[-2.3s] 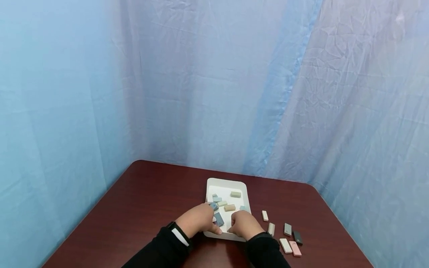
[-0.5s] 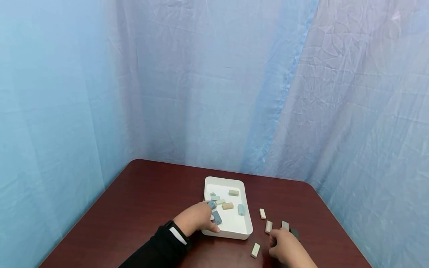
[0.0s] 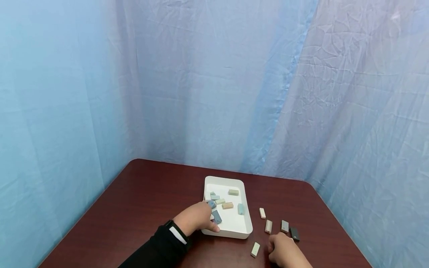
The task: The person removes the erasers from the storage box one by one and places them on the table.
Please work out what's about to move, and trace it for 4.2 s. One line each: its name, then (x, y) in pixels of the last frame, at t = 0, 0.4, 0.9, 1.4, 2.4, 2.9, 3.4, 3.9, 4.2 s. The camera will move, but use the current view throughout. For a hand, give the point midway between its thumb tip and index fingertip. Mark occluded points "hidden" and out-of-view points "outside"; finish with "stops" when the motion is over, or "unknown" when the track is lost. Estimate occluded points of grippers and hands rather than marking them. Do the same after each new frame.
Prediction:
light blue eraser: (241, 209) (241, 209) (241, 209) (241, 209) hidden hidden hidden (236, 221) (235, 222)
right hand: (273, 254) (272, 254) (270, 251) (257, 228) (230, 207) (232, 209) (238, 219) (235, 224) (234, 224)

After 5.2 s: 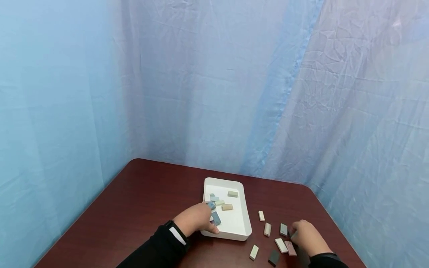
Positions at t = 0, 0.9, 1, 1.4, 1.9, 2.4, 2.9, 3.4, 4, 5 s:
light blue eraser: (294, 235) hidden hidden hidden hidden (303, 248) stops
right hand: (294, 237) (305, 248) stops

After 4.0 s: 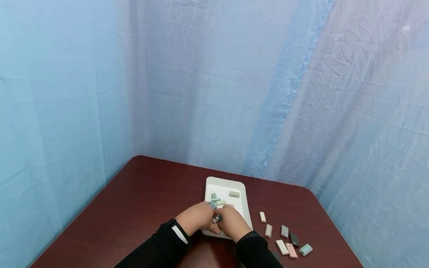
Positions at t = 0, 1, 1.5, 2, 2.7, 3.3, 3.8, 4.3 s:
pink eraser: hidden hidden hidden hidden (224, 228) (272, 213) (292, 221) hidden
right hand: (216, 221) (218, 230) (221, 225) (220, 229) (224, 228) (270, 213) (290, 221) (288, 216)

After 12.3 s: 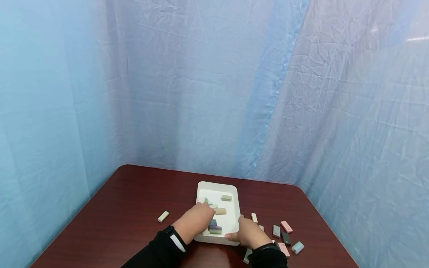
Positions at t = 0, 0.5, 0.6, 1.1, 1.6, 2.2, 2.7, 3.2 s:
left hand: (212, 219) (227, 209) unknown

